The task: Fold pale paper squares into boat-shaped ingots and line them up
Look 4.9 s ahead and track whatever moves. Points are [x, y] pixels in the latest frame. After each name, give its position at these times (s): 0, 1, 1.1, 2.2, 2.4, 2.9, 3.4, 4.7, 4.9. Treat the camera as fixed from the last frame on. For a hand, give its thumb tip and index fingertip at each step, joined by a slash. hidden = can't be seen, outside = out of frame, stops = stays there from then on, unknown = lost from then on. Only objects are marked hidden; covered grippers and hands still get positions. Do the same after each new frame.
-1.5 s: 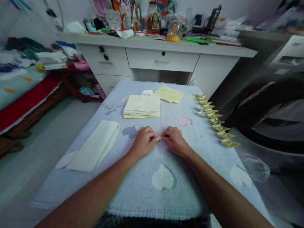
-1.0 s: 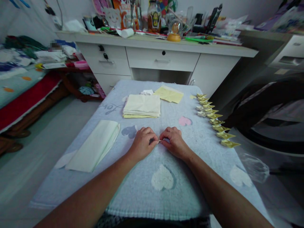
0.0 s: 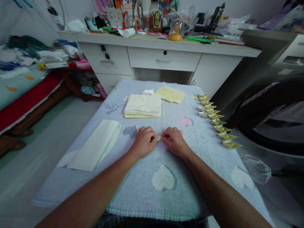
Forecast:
pale folded paper boat: [160, 138] [159, 138] [159, 138] [161, 136] [161, 136] [162, 132] [162, 133] stops
left hand: [157, 138]/[156, 142] [157, 141]/[156, 139] [157, 141]/[157, 139] [161, 138]/[159, 139] [161, 138]/[159, 140] [159, 137]/[158, 132] [161, 138]/[159, 134] [161, 138]/[163, 137] [161, 139]/[163, 138]
right hand: [162, 138]/[162, 140] [161, 138]/[161, 136] [161, 139]/[162, 138] [162, 136]/[163, 139] [162, 136]/[163, 139] [163, 135]/[166, 133] [163, 135]/[164, 137] stops

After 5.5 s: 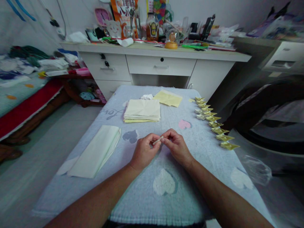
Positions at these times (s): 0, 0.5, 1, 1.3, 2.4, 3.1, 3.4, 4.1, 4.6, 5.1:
right hand: [161, 139]/[163, 140] [164, 138]/[166, 140] [161, 140]/[162, 142] [163, 139]/[164, 141] [160, 141]/[161, 144] [161, 141]/[160, 144] [161, 140]/[161, 144] [161, 142]/[159, 144] [160, 142]/[158, 145] [159, 142]/[161, 147]

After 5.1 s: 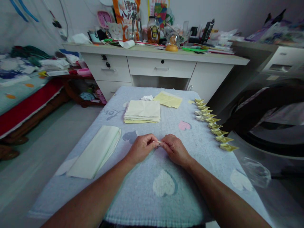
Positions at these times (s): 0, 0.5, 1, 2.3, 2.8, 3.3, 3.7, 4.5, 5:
left hand: [159, 143]/[158, 147] [158, 141]/[157, 136] [159, 140]/[158, 138] [153, 136]/[156, 138] [161, 146]/[160, 139] [160, 142]/[158, 137] [159, 142]/[158, 143] [159, 141]/[157, 146] [159, 137]/[159, 142]
right hand: [159, 143]/[160, 148] [162, 143]/[159, 137] [163, 141]/[161, 140] [168, 134]/[167, 138] [165, 137]/[164, 140] [161, 141]/[163, 144] [163, 141]/[164, 145] [160, 146]/[161, 146] [162, 142]/[164, 141]

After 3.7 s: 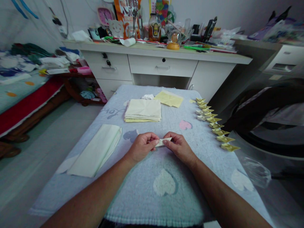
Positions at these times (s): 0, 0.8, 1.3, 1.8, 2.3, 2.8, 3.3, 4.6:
left hand: [160, 142]/[159, 142] [160, 141]/[158, 145] [160, 136]/[160, 141] [162, 143]/[160, 139] [162, 142]/[160, 138] [163, 143]/[160, 138] [158, 140]/[159, 136] [160, 148]/[161, 145]
right hand: [164, 141]/[165, 144] [161, 145]/[161, 145] [163, 141]/[165, 140] [163, 142]/[162, 142] [163, 144]/[162, 142] [163, 144]/[164, 142] [164, 145]/[165, 144] [162, 149]/[164, 147]

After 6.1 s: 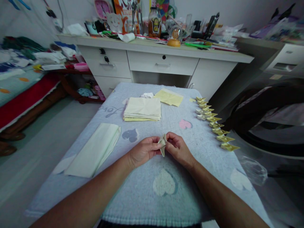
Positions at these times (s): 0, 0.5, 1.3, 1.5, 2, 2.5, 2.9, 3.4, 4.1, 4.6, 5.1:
pale folded paper boat: [162, 144] [163, 144] [165, 146] [165, 147] [172, 137] [207, 123] [205, 122] stops
left hand: [162, 146]/[164, 143] [163, 146]/[165, 143] [165, 145]/[165, 147] [165, 146]/[164, 147] [160, 138]/[156, 129] [159, 140]/[154, 127] [159, 141]/[155, 128] [160, 141]/[156, 129] [160, 142]/[158, 132] [152, 134]/[152, 130] [151, 134]/[152, 131]
right hand: [162, 145]/[165, 145] [165, 139]/[165, 146] [168, 140]/[166, 134] [168, 139]/[167, 138] [177, 132]/[178, 133] [213, 121]/[213, 123] [213, 121]/[212, 121] [213, 122]/[211, 122] [181, 127]/[179, 128] [158, 118]/[157, 109] [157, 115]/[156, 116]

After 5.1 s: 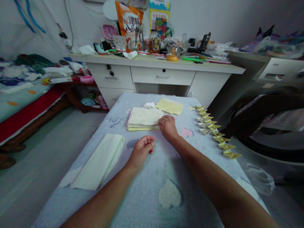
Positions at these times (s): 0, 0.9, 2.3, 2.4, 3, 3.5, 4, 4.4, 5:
pale cream paper sheet: [146, 117] [165, 139] [165, 144] stops
left hand: [155, 143]/[155, 140] [154, 146]/[158, 144] [158, 150]/[152, 133] [158, 150]/[155, 136] [157, 150]/[160, 146] [161, 155]/[168, 150] [160, 153]/[164, 144] [157, 152]/[156, 139] [156, 153]/[159, 133]
right hand: [159, 124]/[158, 125] [177, 155]/[176, 132] [178, 148]/[179, 135] [178, 149]/[179, 136] [178, 149]/[177, 140] [178, 149]/[177, 140] [165, 153]/[173, 144] [176, 153]/[182, 133] [172, 147]/[178, 129]

